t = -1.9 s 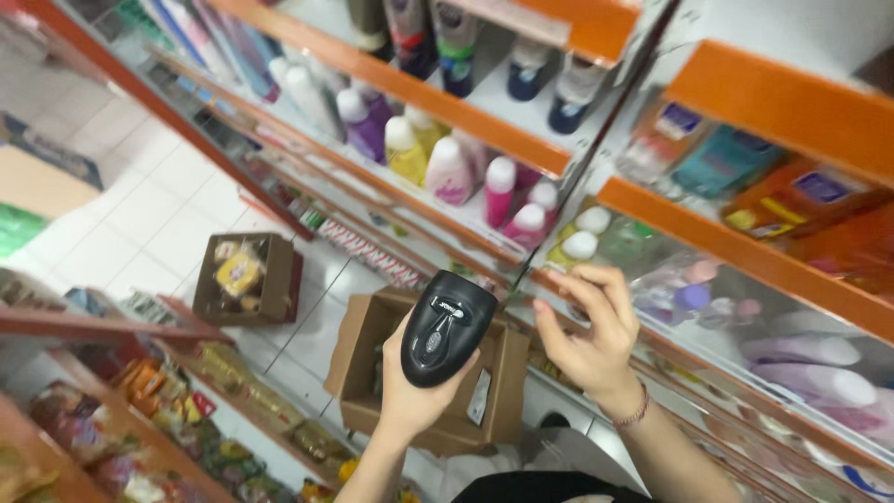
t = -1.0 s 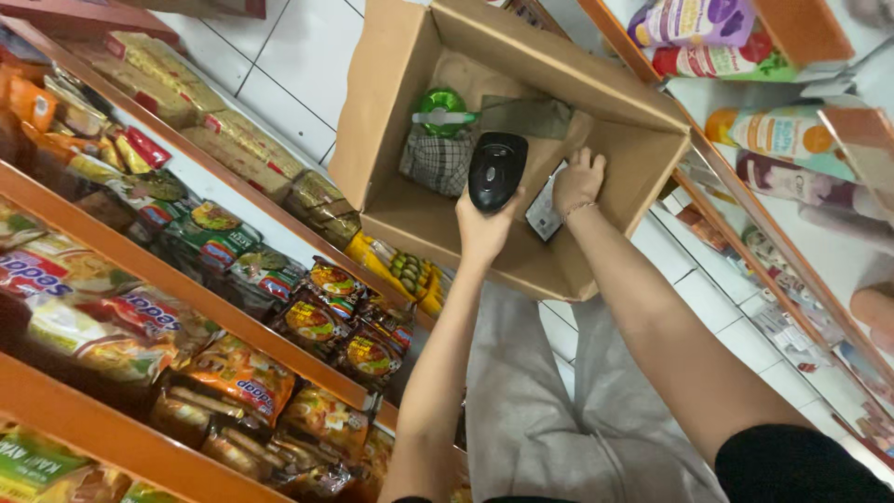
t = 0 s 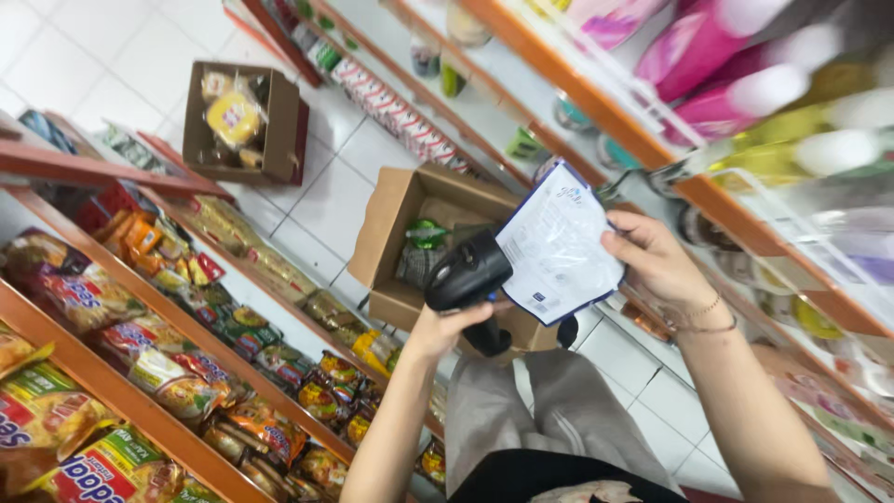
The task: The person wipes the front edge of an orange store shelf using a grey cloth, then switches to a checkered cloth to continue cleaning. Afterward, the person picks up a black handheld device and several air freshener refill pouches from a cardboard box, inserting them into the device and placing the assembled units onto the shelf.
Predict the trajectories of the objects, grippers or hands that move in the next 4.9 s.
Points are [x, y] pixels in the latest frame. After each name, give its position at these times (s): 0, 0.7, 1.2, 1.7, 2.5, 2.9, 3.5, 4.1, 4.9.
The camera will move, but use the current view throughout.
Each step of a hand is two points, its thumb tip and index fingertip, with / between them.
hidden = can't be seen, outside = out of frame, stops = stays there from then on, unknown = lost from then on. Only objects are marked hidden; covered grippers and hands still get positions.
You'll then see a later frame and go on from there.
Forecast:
black handheld barcode scanner: [468, 275] [593, 303] [682, 397] [690, 398] [773, 387] outside hidden hidden [811, 222]
Glade air freshener pouch: [557, 245] [815, 250] [837, 226] [840, 238] outside hidden hidden hidden hidden
left hand: [492, 308]/[486, 260] [632, 344]/[618, 249] [672, 432]/[686, 370] [673, 441]/[682, 373] [846, 408]/[863, 272] unknown
right hand: [608, 237]/[585, 230] outside/[759, 239] [854, 277]/[758, 222] [856, 293]/[771, 235] outside outside unknown

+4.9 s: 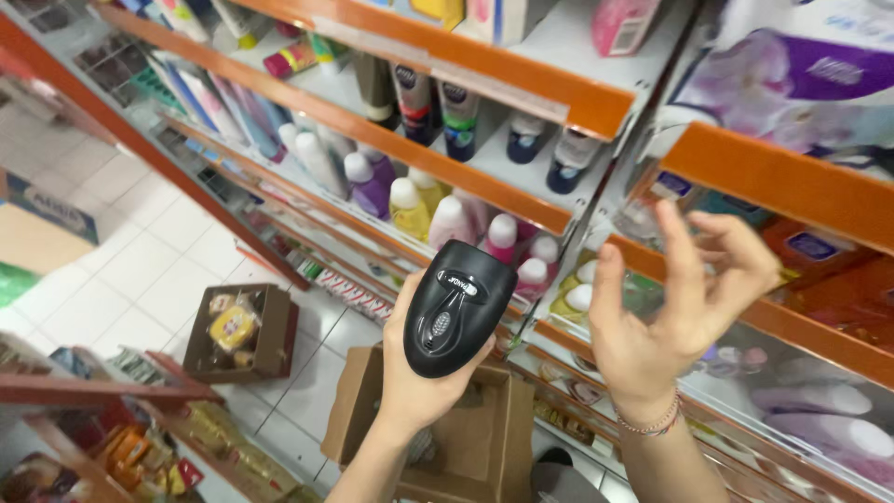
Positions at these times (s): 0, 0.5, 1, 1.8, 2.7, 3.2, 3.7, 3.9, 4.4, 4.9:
black handheld barcode scanner: [457, 307] [340, 413] [368, 420] [377, 428] [362, 447] [309, 447] [346, 395] [365, 386] [334, 356] [298, 309]
grey cloth: [445, 391] [445, 391] [460, 380] [449, 387] [390, 387] [392, 388] [410, 393] [415, 389] [398, 361] [343, 308]
checkered cloth with green spray bottle: [392, 418] [392, 418] [392, 418] [406, 398] [358, 397] [356, 406] [342, 417] [355, 404] [345, 372] [272, 314]
left hand: [491, 334]/[458, 280] [383, 427]/[373, 422] [406, 428]/[406, 433] [419, 431]/[413, 438] [406, 442]/[407, 448] [354, 443]/[336, 454] [376, 399]/[375, 398] [390, 391]/[388, 396] [365, 369]/[359, 368] [336, 318]/[336, 321]
right hand: [606, 245]/[656, 214] [423, 373]/[414, 356] [465, 396]/[457, 378] [437, 409]/[459, 375] [410, 385]/[393, 378] [417, 384]/[397, 376] [445, 394]/[422, 379] [450, 393]/[427, 374] [433, 356]/[409, 344] [379, 312]/[356, 294]

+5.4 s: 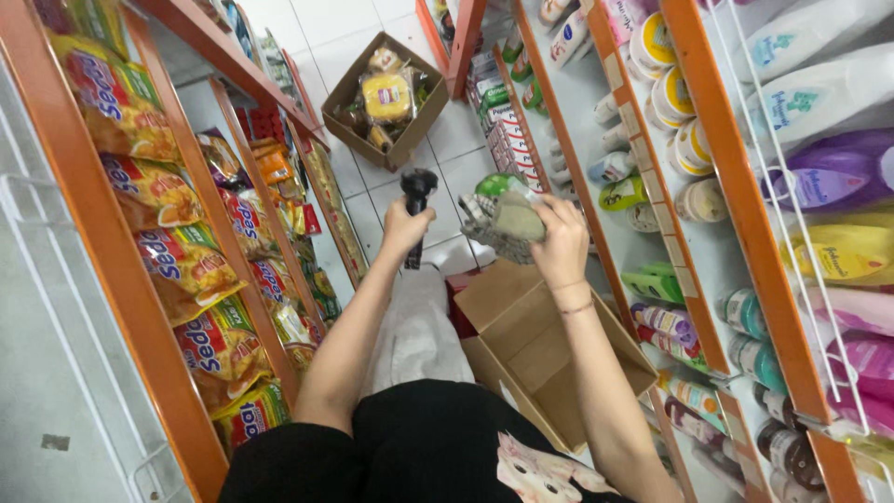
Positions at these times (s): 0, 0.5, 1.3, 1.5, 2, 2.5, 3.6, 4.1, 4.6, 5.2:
black handheld barcode scanner: [418, 189] [408, 207] [393, 239] [394, 234] [394, 234] [394, 234] hidden hidden hidden hidden
large open cardboard box: [552, 349] [552, 349] [552, 349] [552, 349] [552, 349] [552, 349] [568, 418] [555, 460] outside outside
grey cloth: [518, 218] [469, 201] [441, 196] [444, 184] [452, 195] [478, 190] [478, 190] [478, 190] hidden hidden
checkered cloth with green spray bottle: [493, 222] [452, 195] [431, 224] [437, 222] [441, 211] [441, 211] [441, 211] [441, 211] hidden hidden
left hand: [431, 212]/[423, 212] [425, 224]/[417, 232] [417, 246]/[397, 239] [420, 244]/[407, 236] [425, 245]/[408, 229] [500, 255]/[501, 232] [551, 362]/[561, 330] [543, 408]/[550, 401] [552, 499]/[572, 492] outside
right hand: [540, 234]/[535, 206] [490, 205]/[476, 186] [441, 211]/[440, 189] [442, 201]/[455, 181] [462, 220]/[464, 200] [515, 258]/[521, 242] outside outside outside outside

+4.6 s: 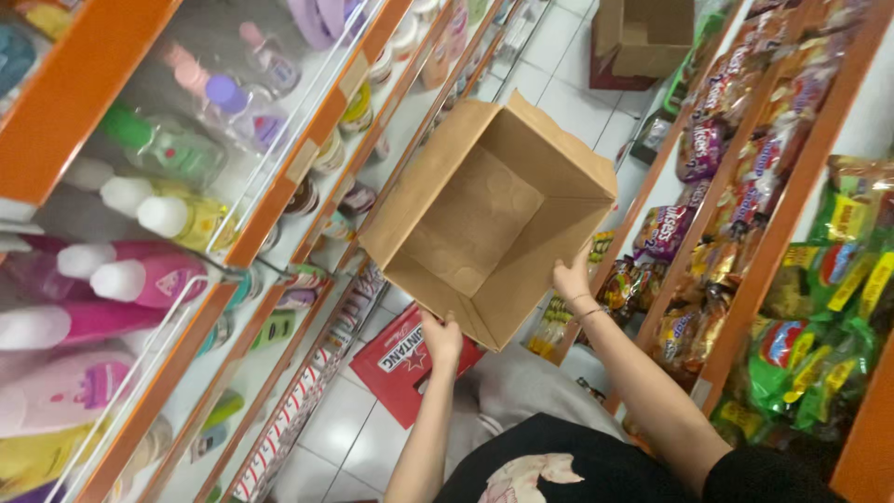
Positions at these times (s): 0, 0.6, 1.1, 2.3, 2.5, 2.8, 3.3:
large open cardboard box: [489, 221] [517, 146] [564, 68] outside outside outside outside
left hand: [450, 308]/[428, 293] [480, 237]/[455, 224] [517, 137]/[493, 121] [594, 1]/outside outside outside outside
right hand: [557, 254]/[592, 221] [591, 180]/[619, 143] [622, 112]/[653, 84] [707, 2]/outside outside outside outside

